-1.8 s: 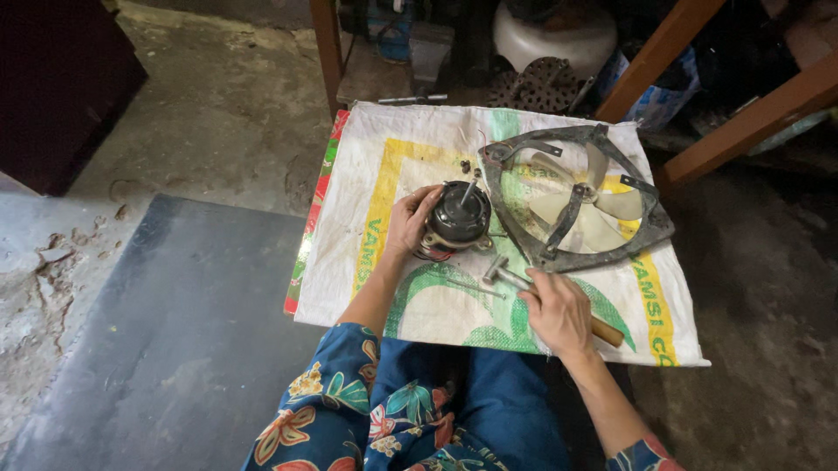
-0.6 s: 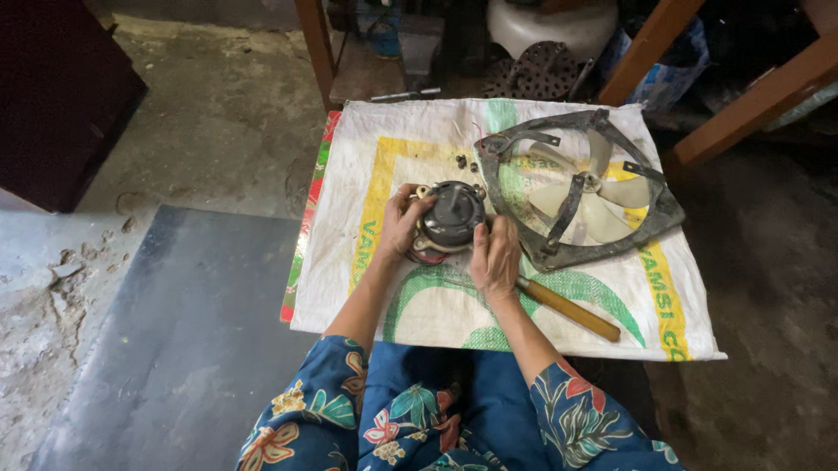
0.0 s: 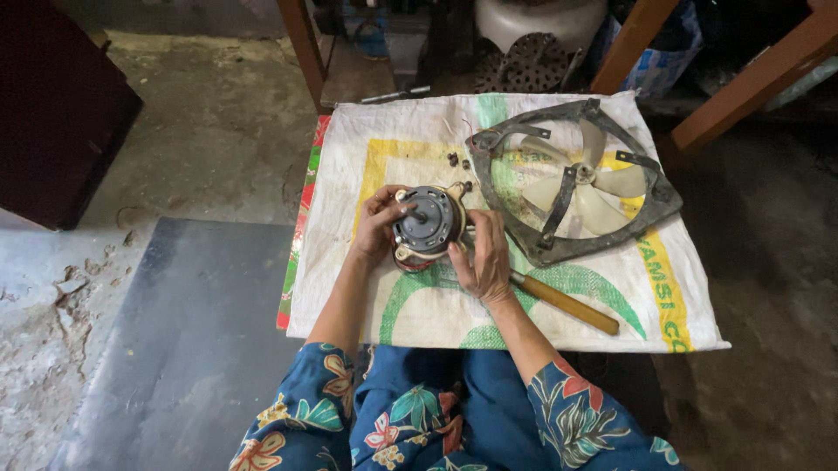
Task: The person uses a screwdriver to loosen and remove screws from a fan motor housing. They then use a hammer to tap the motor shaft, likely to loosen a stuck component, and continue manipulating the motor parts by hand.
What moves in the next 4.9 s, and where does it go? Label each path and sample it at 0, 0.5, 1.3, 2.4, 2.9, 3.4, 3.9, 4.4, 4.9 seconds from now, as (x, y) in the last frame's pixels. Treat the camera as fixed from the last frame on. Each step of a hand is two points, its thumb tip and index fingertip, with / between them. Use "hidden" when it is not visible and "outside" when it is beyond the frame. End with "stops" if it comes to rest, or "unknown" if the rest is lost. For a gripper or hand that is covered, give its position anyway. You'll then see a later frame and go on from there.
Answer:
round black fan motor: (427, 225) (423, 230) (414, 229) (414, 226) (418, 221) (443, 237) stops
thin metal rod: (448, 287) (448, 287) (448, 287) (448, 287) (448, 287) (448, 287) (466, 279) (477, 238) (464, 236)
thin metal rod: (469, 229) (466, 229) (483, 230) (470, 222) (483, 238) (483, 238) (483, 238) hidden hidden
left hand: (404, 210)/(407, 191) (408, 222)/(402, 198) (399, 222)/(408, 202) (400, 218)/(398, 200) (405, 217)/(405, 191) (441, 239)/(414, 185) (439, 238)/(430, 201) stops
right hand: (451, 244)/(468, 215) (458, 244)/(467, 213) (496, 233)/(500, 201) (472, 225)/(479, 223) (468, 278)/(469, 270) (481, 285)/(485, 281) (490, 279)/(494, 280) (491, 236)/(493, 233) (478, 233)/(482, 233)

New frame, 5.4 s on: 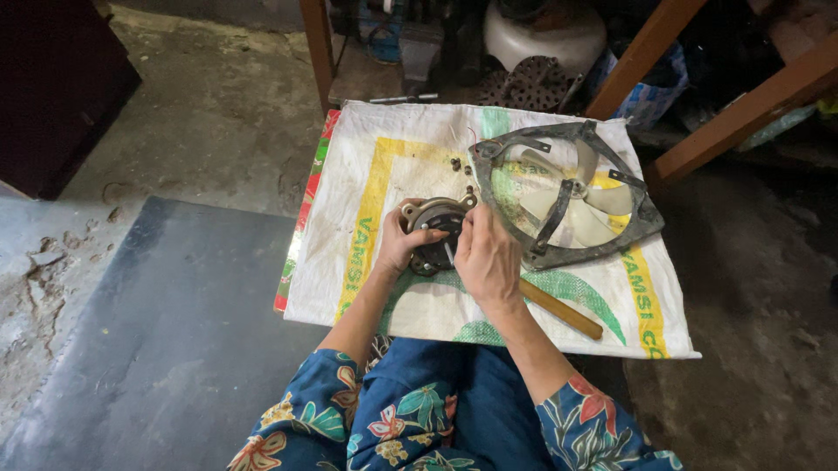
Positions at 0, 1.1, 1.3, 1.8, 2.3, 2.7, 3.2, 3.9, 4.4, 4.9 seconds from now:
round black fan motor: (436, 235) (444, 236) (438, 240) (437, 228) (433, 213) stops
thin metal rod: hidden (482, 234) (480, 238) (478, 233) (470, 227) stops
left hand: (437, 236)/(429, 205) (447, 260)/(425, 191) (455, 246)/(439, 185) (452, 238)/(427, 208) (448, 226)/(425, 181) (450, 228)/(430, 180) stops
right hand: (465, 221)/(472, 220) (475, 232)/(484, 225) (475, 234)/(485, 226) (472, 232)/(480, 236) (467, 228)/(473, 232) (469, 224)/(471, 232) (462, 217)/(468, 227) (470, 226)/(471, 231) stops

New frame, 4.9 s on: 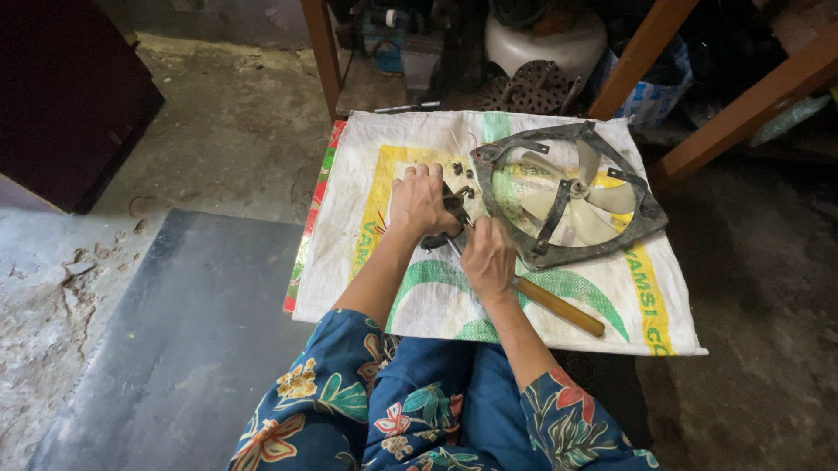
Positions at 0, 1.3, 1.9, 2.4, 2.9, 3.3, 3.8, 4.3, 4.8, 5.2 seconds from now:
hammer with wooden handle: (541, 296) (541, 296) (541, 296) (539, 302) (452, 290) (437, 277) (435, 280) (430, 276) (434, 279) (439, 277)
right hand: (471, 225)/(477, 230) (472, 218)/(466, 227) (477, 220)/(478, 234) (505, 280)/(515, 277) (478, 262)/(468, 259) (466, 250)/(454, 252) (463, 250)/(455, 252) stops

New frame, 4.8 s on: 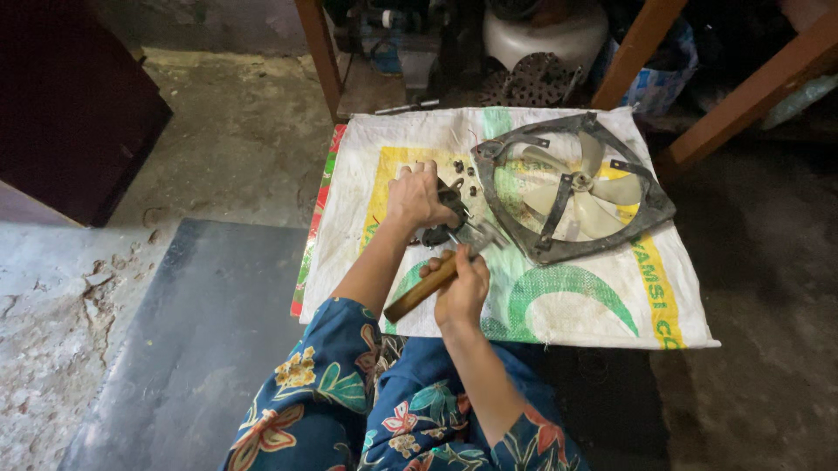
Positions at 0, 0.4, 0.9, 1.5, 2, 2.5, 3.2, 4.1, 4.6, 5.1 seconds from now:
hammer with wooden handle: (437, 276) (443, 274) (450, 271) (438, 273) (438, 273) (443, 271) (444, 272) (440, 269) (439, 268) (530, 252)
right hand: (467, 245)/(462, 249) (469, 241)/(463, 244) (478, 249)/(469, 250) (462, 244)/(456, 246) (464, 239)/(457, 242) (466, 244)/(458, 246) (467, 241)/(457, 246) (463, 240)/(458, 241) (466, 235)/(457, 239) (514, 228)/(524, 233)

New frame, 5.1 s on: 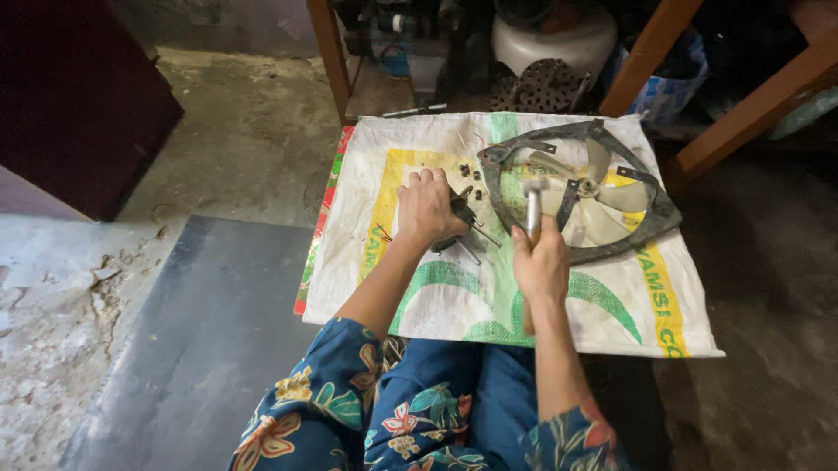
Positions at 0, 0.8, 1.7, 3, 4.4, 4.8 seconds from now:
round black fan motor: (443, 218) (452, 226) (469, 241) (458, 245) (447, 230) (448, 228)
hammer with wooden handle: (533, 255) (519, 270) stops
left hand: (461, 227)/(438, 182) (470, 246)/(438, 199) (483, 267)/(480, 236) (474, 278)/(463, 233) (470, 246)/(447, 198) (471, 250)/(449, 201)
right hand: (516, 231)/(527, 236) (457, 220)/(485, 210) (506, 242)/(494, 243) (497, 247)/(485, 235) (490, 251)/(492, 244) (487, 245)/(485, 238)

